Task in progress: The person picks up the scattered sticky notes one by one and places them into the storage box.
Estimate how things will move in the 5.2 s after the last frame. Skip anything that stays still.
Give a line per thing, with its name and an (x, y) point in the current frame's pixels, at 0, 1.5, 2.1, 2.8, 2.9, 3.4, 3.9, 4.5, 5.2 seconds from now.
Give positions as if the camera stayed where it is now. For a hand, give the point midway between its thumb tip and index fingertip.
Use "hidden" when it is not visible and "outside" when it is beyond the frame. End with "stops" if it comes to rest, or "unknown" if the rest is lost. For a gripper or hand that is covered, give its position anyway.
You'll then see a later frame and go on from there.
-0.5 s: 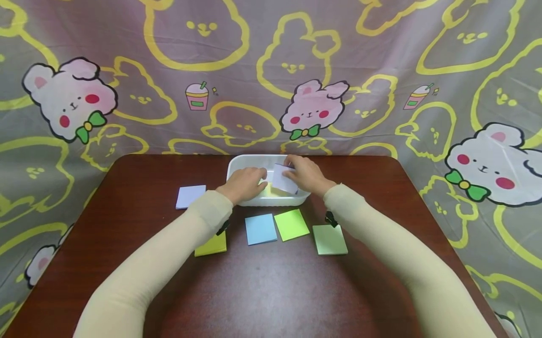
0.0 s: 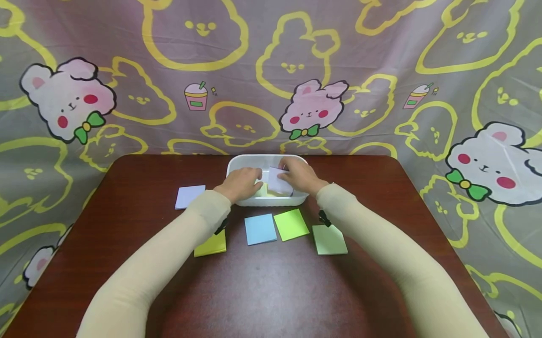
right hand: (279, 173) (279, 177) (279, 178) (279, 180) (279, 180) (276, 177) (276, 174) (274, 177) (274, 184)

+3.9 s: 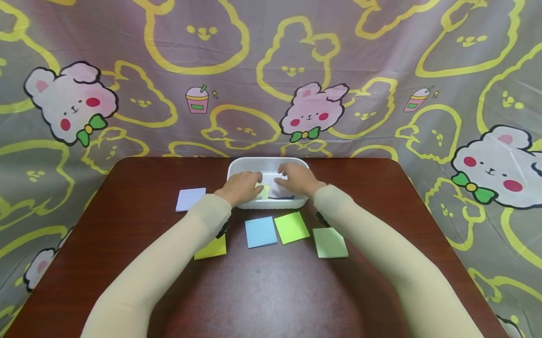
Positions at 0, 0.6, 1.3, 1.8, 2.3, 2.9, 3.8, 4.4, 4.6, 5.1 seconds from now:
left hand: (261, 185) (261, 185) (256, 183) (243, 179) (222, 177) (202, 187) (192, 198) stops
right hand: (276, 177) (274, 180) (274, 186) (267, 197) (255, 210) (240, 226) (230, 229) stops

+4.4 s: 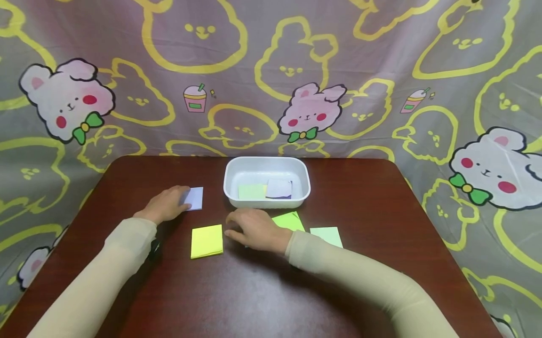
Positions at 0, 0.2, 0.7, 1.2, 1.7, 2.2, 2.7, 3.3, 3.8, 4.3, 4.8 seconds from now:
periwinkle sticky note pad: (190, 199) (190, 199) (188, 198) (187, 199) (185, 200) (187, 197) (186, 195) (186, 186) (195, 180) (200, 172) (208, 170)
left hand: (188, 198) (188, 197) (188, 195) (186, 197) (181, 191) (180, 188) (183, 185) (180, 175) (186, 170) (191, 162) (200, 160)
right hand: (226, 229) (225, 229) (226, 227) (225, 226) (222, 222) (221, 220) (221, 212) (218, 207) (219, 204) (221, 201) (229, 199)

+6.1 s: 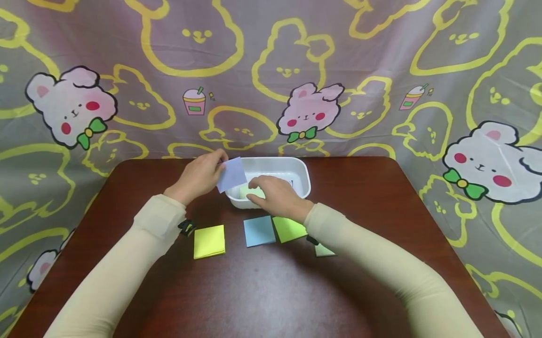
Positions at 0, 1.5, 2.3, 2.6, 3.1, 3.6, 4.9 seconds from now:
periwinkle sticky note pad: hidden (244, 179) (253, 178) stops
right hand: (247, 193) (268, 187) (273, 184) stops

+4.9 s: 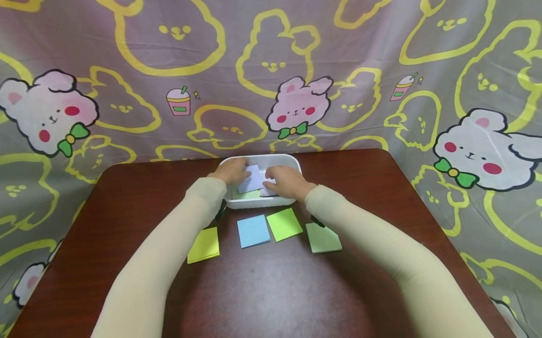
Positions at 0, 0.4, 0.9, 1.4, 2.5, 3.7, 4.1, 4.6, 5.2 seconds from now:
left hand: (249, 170) (250, 171) (250, 172) (250, 170) (247, 170) (248, 182) (250, 187) (257, 196) (268, 204)
right hand: (264, 182) (263, 182) (262, 181) (262, 180) (266, 184) (277, 194) (284, 199) (296, 204) (304, 208)

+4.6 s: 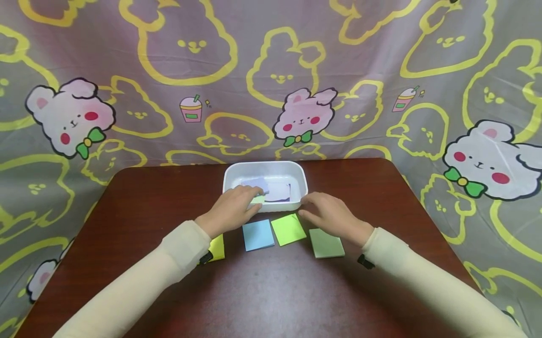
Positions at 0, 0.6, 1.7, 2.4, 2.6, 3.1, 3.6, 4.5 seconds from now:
left hand: (262, 200) (273, 209) (293, 228) (303, 241) (304, 240) (301, 241) (301, 241) (303, 232)
right hand: (300, 209) (308, 214) (326, 228) (326, 237) (326, 239) (326, 241) (328, 240) (333, 231)

